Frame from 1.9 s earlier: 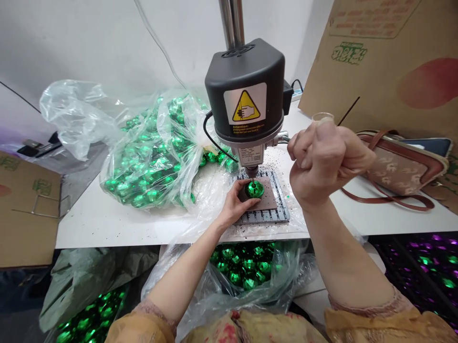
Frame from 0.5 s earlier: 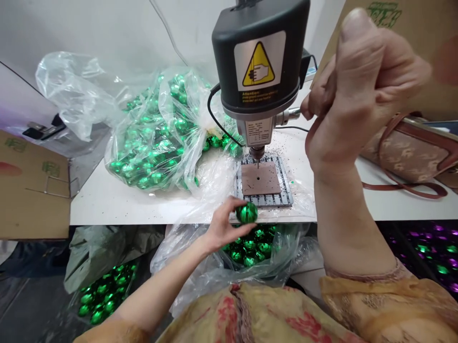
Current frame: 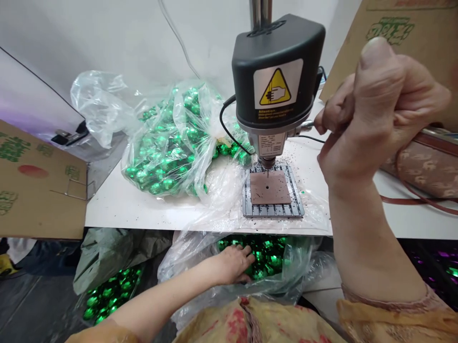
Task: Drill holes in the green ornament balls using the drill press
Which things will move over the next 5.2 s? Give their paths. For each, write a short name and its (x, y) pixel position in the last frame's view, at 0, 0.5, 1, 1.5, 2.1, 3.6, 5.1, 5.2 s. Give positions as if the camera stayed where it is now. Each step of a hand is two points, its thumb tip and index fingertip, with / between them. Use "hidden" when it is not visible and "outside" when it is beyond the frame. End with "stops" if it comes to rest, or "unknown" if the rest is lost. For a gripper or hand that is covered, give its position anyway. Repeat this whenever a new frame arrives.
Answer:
drill press feed lever: (311, 125) (310, 122) (313, 122) (321, 122) (322, 123) (318, 128) (313, 121) (313, 122)
green ornament ball: hidden (231, 151) (225, 158) (257, 177) (268, 182) (266, 184) hidden hidden
left hand: (253, 277)/(255, 268) (233, 158)/(238, 146) (223, 154)/(224, 146) (261, 180)/(255, 167) (275, 189)/(267, 173) (272, 190)/(263, 175) (234, 151)/(228, 146) (229, 153)/(225, 153)
right hand: (380, 46)/(343, 118) (375, 48)/(345, 122) (374, 45)/(347, 123) (386, 45)/(346, 126) (393, 40)/(352, 126) (369, 71)/(343, 138) (380, 52)/(342, 126) (378, 54)/(341, 124)

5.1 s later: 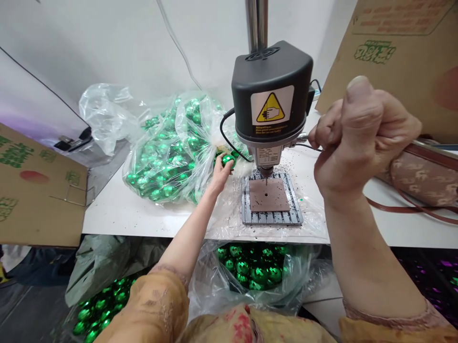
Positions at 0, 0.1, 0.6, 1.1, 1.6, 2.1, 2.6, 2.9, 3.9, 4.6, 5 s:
drill press feed lever: (306, 137) (306, 139) (315, 140) (313, 140) (310, 141) (310, 144) (310, 145) (311, 142) (305, 140) (311, 137) (318, 142)
green ornament ball: (228, 161) (228, 166) (259, 189) (266, 189) (267, 190) (267, 190) (266, 190) (266, 189) hidden hidden hidden
green ornament ball: hidden hidden hidden hidden hidden hidden hidden hidden (223, 157) (233, 169) (258, 186)
left hand: (234, 159)/(228, 153) (229, 161)/(226, 160) (265, 192)/(258, 179) (272, 195)/(264, 180) (273, 197)/(264, 181) (273, 197)/(264, 181) (273, 196)/(264, 180) (274, 195)/(265, 181) (219, 177)/(227, 176) (230, 163)/(230, 159) (260, 187)/(254, 178)
right hand: (358, 86)/(332, 141) (356, 87)/(332, 140) (367, 84)/(340, 143) (362, 87)/(338, 145) (358, 125)/(338, 166) (338, 145)/(333, 176) (325, 160)/(330, 186) (341, 125)/(328, 168) (363, 72)/(334, 129) (363, 70)/(339, 138) (374, 77)/(340, 136)

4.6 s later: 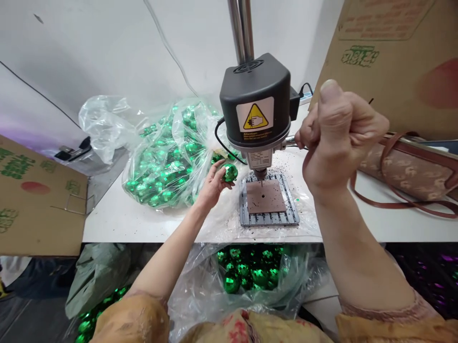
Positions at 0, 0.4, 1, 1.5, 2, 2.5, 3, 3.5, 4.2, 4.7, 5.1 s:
drill press feed lever: (293, 142) (299, 146) (298, 145) (294, 146) (294, 149) (291, 152) (286, 151) (287, 142) (293, 140) stops
green ornament ball: (230, 172) (254, 188) (263, 191) (264, 191) (265, 192) (262, 193) (229, 268) hidden hidden hidden hidden
green ornament ball: hidden hidden hidden hidden hidden hidden hidden hidden hidden (225, 170) (247, 184)
left hand: (226, 166)/(227, 162) (256, 189)/(250, 180) (270, 198)/(261, 182) (270, 199)/(262, 183) (270, 200)/(262, 183) (268, 197)/(256, 185) (229, 283)/(234, 281) (217, 169)/(222, 166) (212, 170)/(216, 168) (221, 166)/(223, 159) (250, 186)/(245, 172)
right hand: (328, 84)/(319, 142) (335, 91)/(320, 139) (334, 97)/(319, 146) (325, 140)/(323, 172) (316, 154)/(325, 182) (326, 98)/(319, 135) (336, 101)/(318, 126) (327, 88)/(326, 140) (325, 94)/(316, 143) (328, 92)/(316, 145) (329, 92)/(317, 145)

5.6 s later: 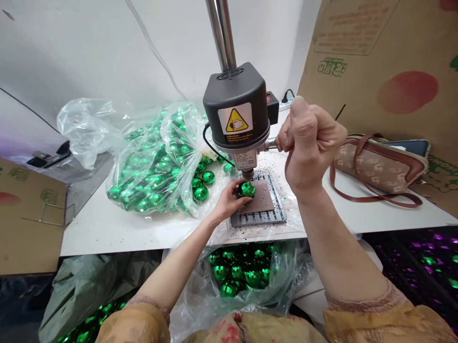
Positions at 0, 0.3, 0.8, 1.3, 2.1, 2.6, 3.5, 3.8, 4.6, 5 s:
drill press feed lever: (274, 144) (274, 144) (273, 144) (274, 146) (271, 146) (267, 150) (268, 146) (269, 147) stops
green ornament ball: (247, 191) (250, 192) (252, 192) (252, 193) (248, 196) (222, 277) hidden hidden hidden hidden
green ornament ball: (208, 177) (208, 177) (208, 177) (208, 177) (208, 177) (208, 177) (214, 175) (237, 191) (248, 193) (252, 192)
left hand: (252, 197)/(246, 180) (257, 197)/(251, 182) (260, 198)/(249, 185) (260, 198)/(249, 185) (256, 199)/(244, 188) (225, 290)/(229, 269) (218, 175)/(215, 167) (242, 196)/(236, 183) (256, 199)/(249, 183) (261, 199)/(253, 182)
right hand: (294, 101)/(294, 146) (294, 103)/(294, 148) (294, 114)/(296, 154) (295, 147)/(301, 173) (288, 93)/(292, 142) (292, 108)/(292, 140) (296, 104)/(292, 147) (292, 108)/(293, 148) (296, 108)/(296, 149) (293, 112)/(296, 150)

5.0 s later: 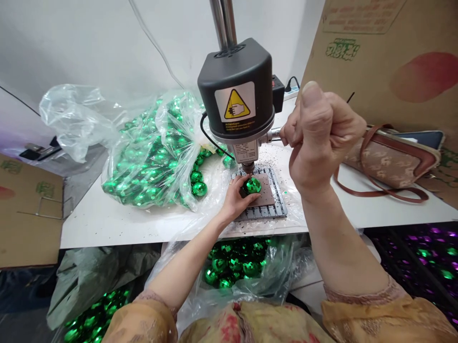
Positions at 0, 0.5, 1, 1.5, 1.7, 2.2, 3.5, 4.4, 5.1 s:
green ornament ball: (252, 187) (252, 186) (251, 186) (251, 187) (247, 192) (221, 283) hidden hidden hidden
left hand: (262, 193)/(253, 176) (260, 193)/(248, 179) (260, 192)/(249, 179) (261, 192)/(248, 179) (257, 195)/(247, 183) (221, 301)/(228, 281) (253, 188)/(244, 175) (261, 192)/(250, 179) (260, 193)/(250, 179)
right hand: (308, 90)/(304, 141) (309, 123)/(306, 160) (295, 146)/(309, 174) (309, 66)/(298, 130) (295, 58)/(298, 116) (318, 65)/(308, 101) (308, 67)/(304, 117) (311, 66)/(307, 119) (310, 121)/(309, 162)

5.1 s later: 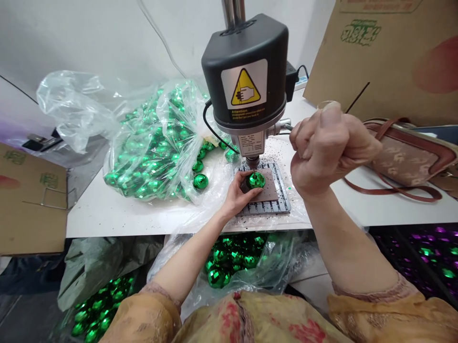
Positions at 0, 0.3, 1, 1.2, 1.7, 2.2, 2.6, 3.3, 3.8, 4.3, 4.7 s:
green ornament ball: (255, 181) (256, 181) (256, 181) (245, 189) (235, 267) hidden hidden hidden hidden hidden hidden
green ornament ball: (200, 181) (200, 181) (200, 181) (200, 181) (200, 181) (201, 180) (238, 181) (251, 179) (256, 181) stops
left hand: (263, 188)/(253, 174) (263, 188)/(253, 173) (265, 186)/(253, 173) (255, 197)/(242, 185) (242, 286)/(245, 267) (205, 185)/(208, 176) (242, 185)/(233, 168) (257, 187)/(252, 169) (264, 189)/(254, 172) stops
right hand: (331, 106)/(320, 155) (316, 128)/(322, 162) (322, 99)/(316, 149) (332, 41)/(318, 106) (348, 27)/(319, 106) (343, 43)/(314, 117) (339, 48)/(318, 121) (347, 45)/(320, 122) (342, 59)/(319, 131) (323, 113)/(320, 155) (314, 136)/(319, 167)

